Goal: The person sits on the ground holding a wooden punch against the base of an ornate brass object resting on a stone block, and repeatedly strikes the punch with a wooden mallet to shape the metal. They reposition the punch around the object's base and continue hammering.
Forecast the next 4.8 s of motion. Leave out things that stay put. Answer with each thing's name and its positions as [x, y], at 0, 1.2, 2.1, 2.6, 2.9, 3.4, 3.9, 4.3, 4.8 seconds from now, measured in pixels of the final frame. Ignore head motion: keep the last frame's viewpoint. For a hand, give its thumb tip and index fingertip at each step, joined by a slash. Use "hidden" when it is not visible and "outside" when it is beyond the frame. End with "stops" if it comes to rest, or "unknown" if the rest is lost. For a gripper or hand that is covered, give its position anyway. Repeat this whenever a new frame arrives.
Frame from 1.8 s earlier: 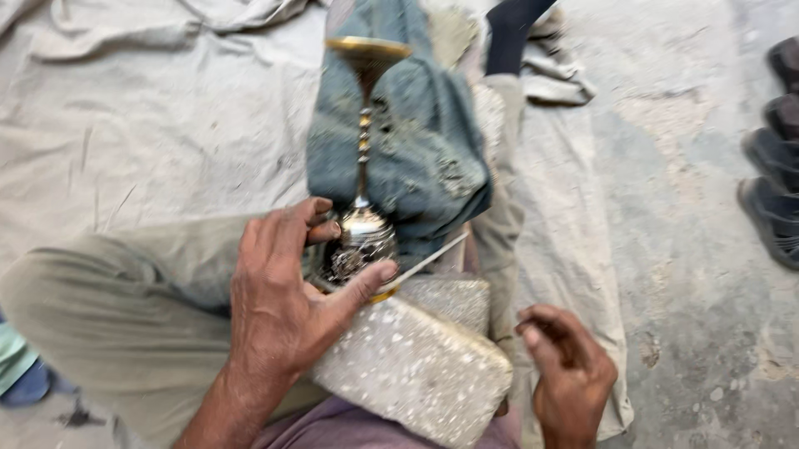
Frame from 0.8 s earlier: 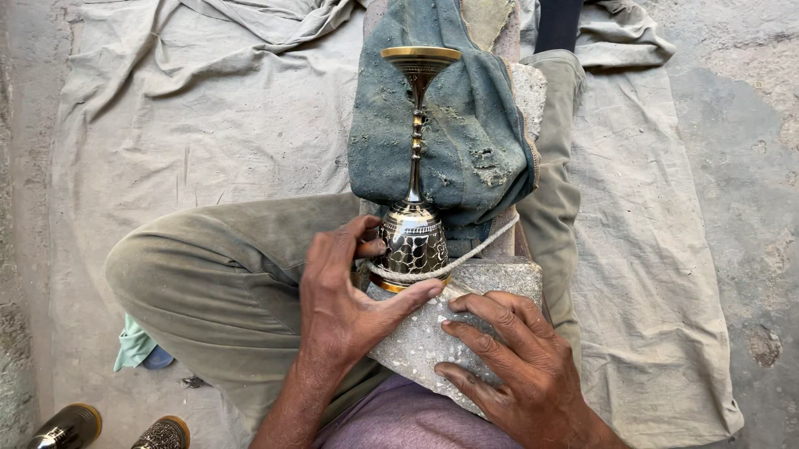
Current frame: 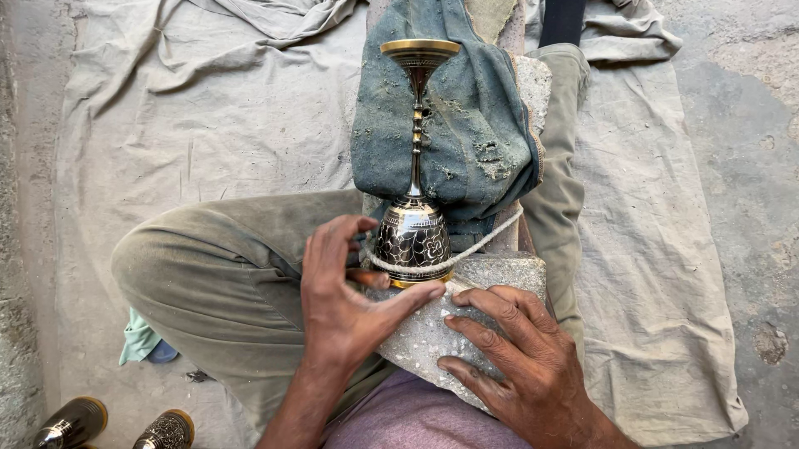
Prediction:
dark wooden mallet stick: hidden hidden [649, 246] [693, 208] [595, 59] [587, 112] [615, 104] [589, 89] [512, 106]
wooden-handled punch: [366, 277] [370, 307] [401, 175] [390, 167] [394, 169] [400, 163] [401, 161] [401, 162] [408, 163]
ornate engraved brass goblet: [415, 182] [411, 175] [398, 139] stops
left hand: [437, 290]/[372, 225] [410, 289]/[400, 261] [412, 216]/[403, 159] [411, 204]/[383, 144] [412, 198]/[382, 140] [416, 194]/[387, 137] [416, 196]/[386, 137] [417, 201]/[386, 140] [417, 203]/[395, 142]
right hand: [441, 369]/[449, 318] [547, 335]/[562, 310] [606, 332]/[656, 254] [619, 239]/[646, 204] [668, 117]/[668, 83] [678, 111]/[666, 64] [726, 127]/[715, 73] [704, 138]/[699, 111] [607, 111]/[592, 75]

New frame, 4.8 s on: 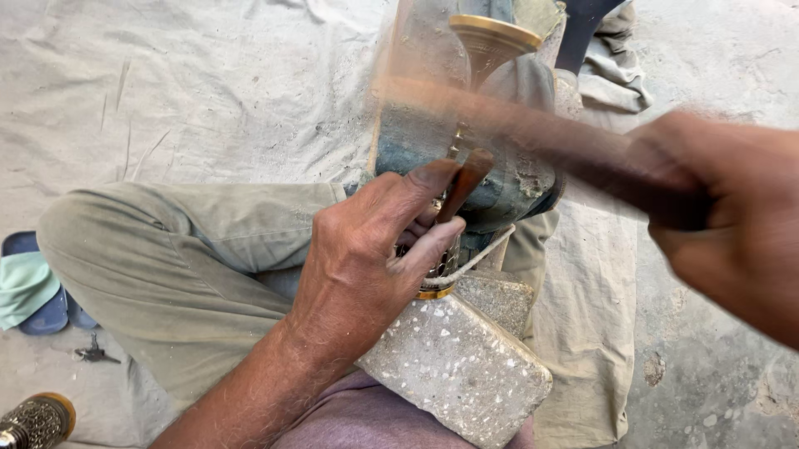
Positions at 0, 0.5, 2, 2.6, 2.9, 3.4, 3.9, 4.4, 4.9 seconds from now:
dark wooden mallet stick: [556, 143] [721, 117] [732, 86] [745, 94] [798, 207] [745, 240] [705, 140] [760, 224] [693, 189]
wooden-handled punch: [462, 187] [467, 189] [465, 165] [466, 167] [464, 168] [473, 191] [487, 191] [494, 197] [496, 203]
left hand: [459, 232]/[456, 161] [453, 234]/[458, 165] [448, 222]/[468, 147] [448, 217]/[467, 140] [446, 222]/[469, 148] [465, 238]/[473, 181] [478, 238]/[484, 167] [475, 242]/[493, 177] [474, 246]/[492, 182]
right hand: [651, 177]/[648, 139] [615, 166]/[639, 110] [691, 219]/[704, 162] [695, 224]/[714, 171] [699, 234]/[719, 214] [676, 271]/[719, 213] [667, 238]/[690, 190] [689, 255]/[686, 218] [679, 265]/[693, 225]

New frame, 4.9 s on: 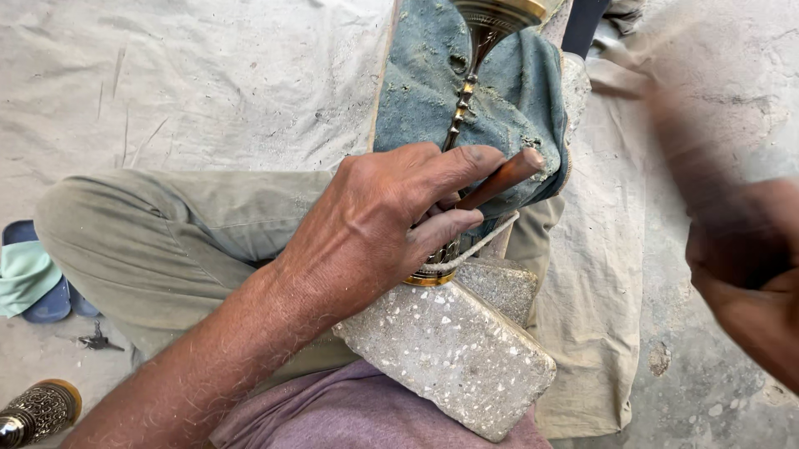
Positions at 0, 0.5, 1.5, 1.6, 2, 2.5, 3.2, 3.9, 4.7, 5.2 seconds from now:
dark wooden mallet stick: [705, 168] [706, 168] hidden hidden hidden hidden [721, 248] [571, 275] [607, 207] [678, 185]
wooden-handled punch: [498, 181] [500, 187] [425, 286] [425, 283] [420, 281] [428, 176] [500, 181] [523, 280] [473, 225] [478, 228]
left hand: [475, 227]/[494, 159] [471, 232]/[500, 160] [380, 303]/[409, 262] [382, 295]/[412, 265] [388, 288]/[409, 268] [430, 226]/[430, 171] [463, 216]/[534, 160] [495, 303]/[509, 237] [466, 258]/[471, 189] [463, 260]/[472, 207]
right hand: [689, 248]/[704, 207] [679, 252]/[696, 217] [532, 329]/[547, 305] [480, 317]/[497, 278] [491, 299]/[491, 257] [494, 325]/[528, 275] [615, 328]/[642, 309] [526, 385]/[513, 293] [627, 302]/[655, 218] [620, 308]/[634, 243]

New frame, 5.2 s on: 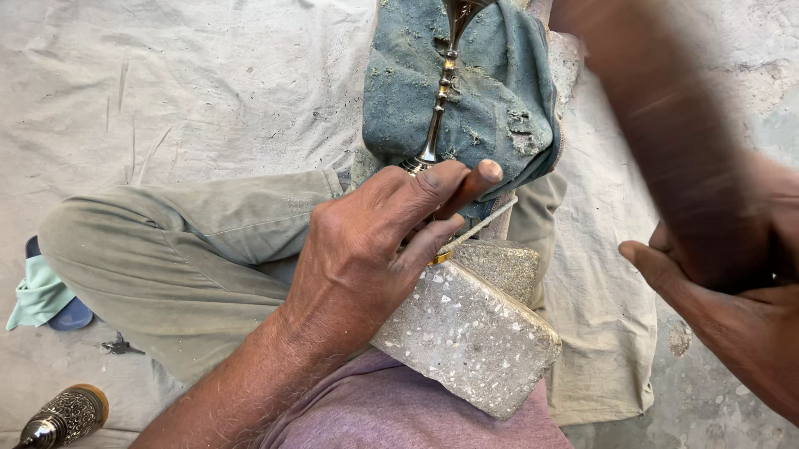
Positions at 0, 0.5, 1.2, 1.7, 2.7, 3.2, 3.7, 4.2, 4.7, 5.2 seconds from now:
dark wooden mallet stick: [674, 137] [599, 185] [736, 109] [647, 135] [639, 175] [795, 236] [783, 236] [683, 191] [738, 163] [752, 147]
wooden-handled punch: [467, 190] [458, 193] [464, 184] [462, 183] [461, 185] [461, 183] [459, 185] [459, 194] [453, 198] [448, 187]
left hand: [455, 225]/[458, 167] [454, 226]/[458, 162] [450, 225]/[455, 158] [449, 227]/[453, 160] [446, 227]/[450, 160] [447, 226]/[457, 153] [443, 226]/[449, 151] [441, 234]/[459, 172] [433, 237]/[456, 170] [429, 228]/[441, 161]
right hand: [623, 270]/[633, 202] [631, 254]/[654, 198] [622, 232]/[652, 152] [632, 237]/[651, 178] [681, 235]/[687, 213] [715, 240]/[751, 198] [690, 241]/[714, 199] [693, 259]/[718, 237] [675, 255]/[707, 228] [676, 236]/[704, 215]

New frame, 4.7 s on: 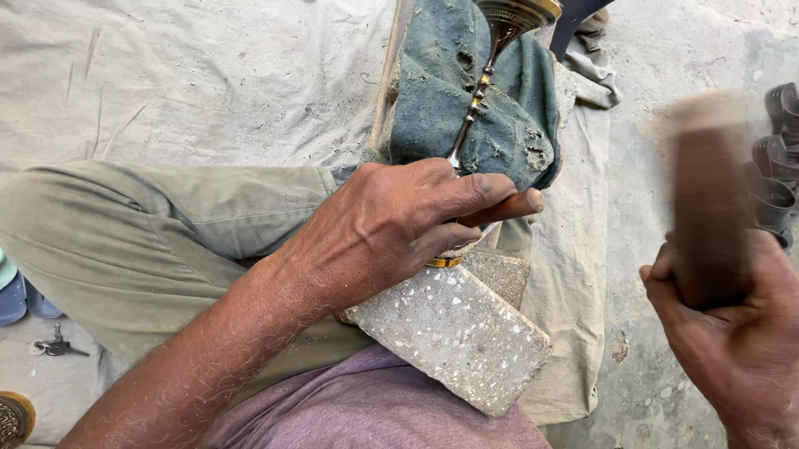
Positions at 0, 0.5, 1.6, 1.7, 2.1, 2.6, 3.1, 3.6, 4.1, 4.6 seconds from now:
dark wooden mallet stick: [712, 200] [726, 188] [760, 270] [755, 265] [679, 177] [783, 193] [665, 215] [768, 237] [681, 197] [731, 184]
wooden-handled punch: [502, 208] [494, 198] [470, 195] [466, 187] [472, 182] [478, 188] [483, 190] stops
left hand: [474, 242]/[512, 184] [469, 234]/[494, 175] [463, 224]/[486, 171] [459, 228]/[483, 163] [457, 231]/[489, 160] [456, 234]/[488, 167] [461, 227]/[493, 165] [458, 230]/[497, 174] [462, 226]/[498, 169] [461, 226]/[502, 169]
right hand: [656, 271]/[684, 250] [661, 256]/[686, 239] [678, 277]/[703, 255] [680, 272]/[716, 236] [694, 251]/[718, 201] [713, 263]/[727, 231] [699, 254]/[714, 224] [702, 238]/[709, 226] [679, 260]/[694, 241] [687, 259]/[710, 226]

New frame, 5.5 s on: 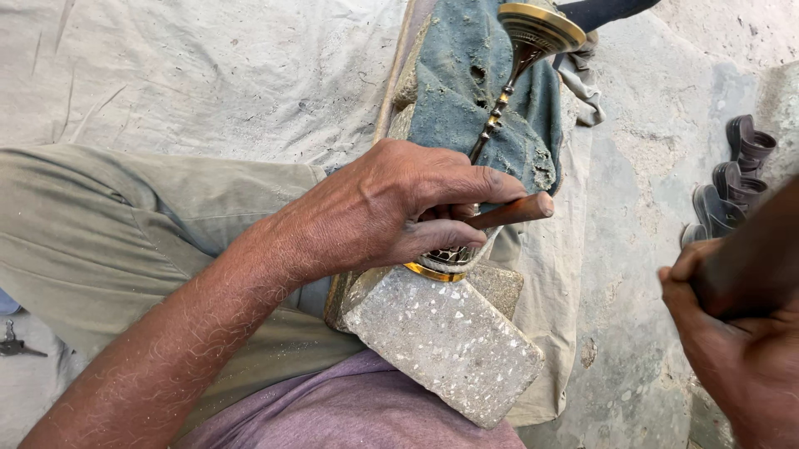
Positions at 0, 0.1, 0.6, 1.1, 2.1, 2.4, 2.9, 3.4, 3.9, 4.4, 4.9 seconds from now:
dark wooden mallet stick: [755, 256] [673, 224] [690, 218] [672, 207] [698, 219] [657, 213] [753, 288] [713, 211] [705, 226] [750, 300] [768, 250]
wooden-handled punch: [509, 213] [509, 217] [509, 209] [510, 207] [507, 210] [502, 211] [510, 193] [513, 201] [515, 206] [513, 203] [515, 197]
left hand: [482, 251]/[529, 192] [476, 248]/[524, 196] [478, 251]/[530, 191] [478, 246]/[531, 187] [473, 243]/[518, 189] [475, 246]/[517, 192] [480, 234]/[524, 172] [480, 241]/[537, 186] [490, 245]/[554, 190] [489, 241]/[551, 184] [488, 237]/[549, 178]
right hand: [661, 273]/[682, 257] [662, 274]/[681, 254] [666, 277]/[694, 252] [670, 275]/[688, 261] [661, 258]/[689, 252] [671, 265]/[691, 245] [701, 279]/[750, 231] [642, 294]/[685, 265] [644, 307]/[673, 272] [655, 303]/[681, 294] [648, 298]/[675, 278]

